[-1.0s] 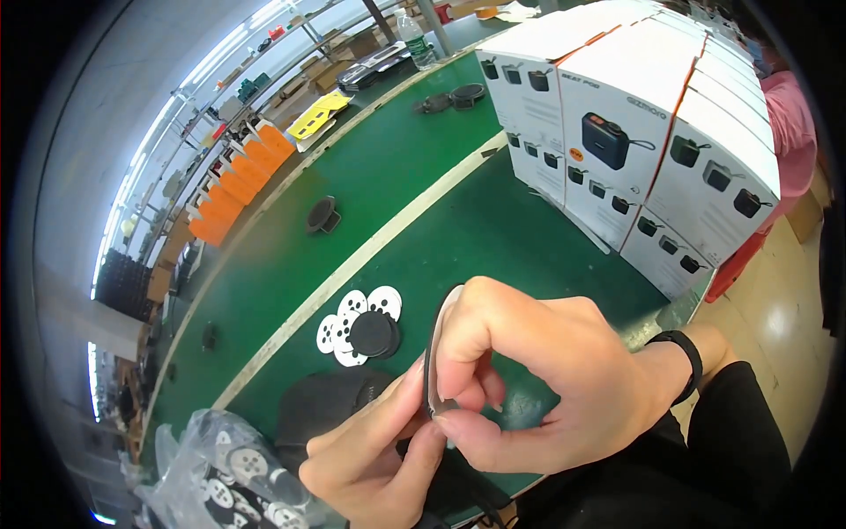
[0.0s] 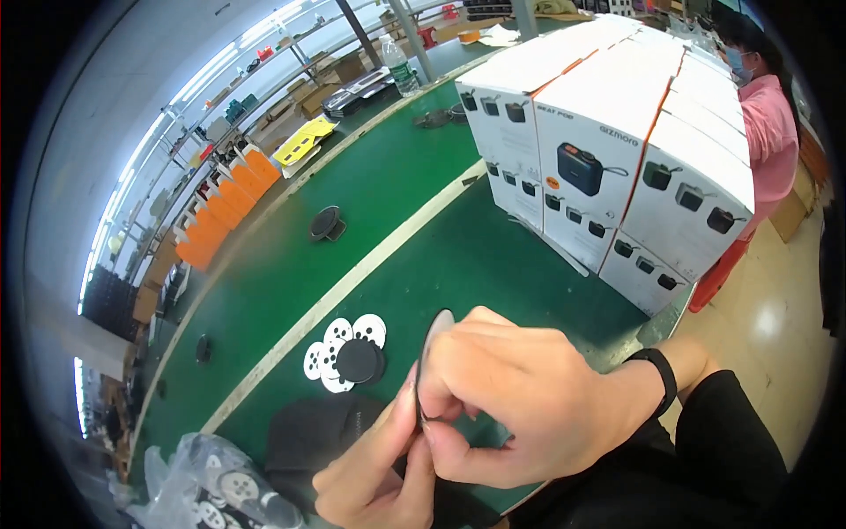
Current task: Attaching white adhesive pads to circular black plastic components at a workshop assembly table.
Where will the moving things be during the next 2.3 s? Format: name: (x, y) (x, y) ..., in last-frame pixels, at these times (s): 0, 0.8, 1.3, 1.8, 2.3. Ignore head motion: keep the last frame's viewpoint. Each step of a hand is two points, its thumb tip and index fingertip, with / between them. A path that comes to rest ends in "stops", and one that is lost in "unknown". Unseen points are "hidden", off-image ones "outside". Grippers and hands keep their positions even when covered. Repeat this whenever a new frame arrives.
black round disc with white adhesive pad: (427, 364) (446, 376) (423, 366) (442, 340) (331, 375)
left hand: (432, 424)/(407, 375) (455, 420)/(436, 352) (396, 384)/(395, 324) (432, 372)/(433, 307) (299, 391)/(282, 313)
right hand: (438, 411)/(453, 409) (472, 404)/(470, 407) (533, 319)/(540, 308) (462, 337)/(473, 324) (549, 245)/(545, 235)

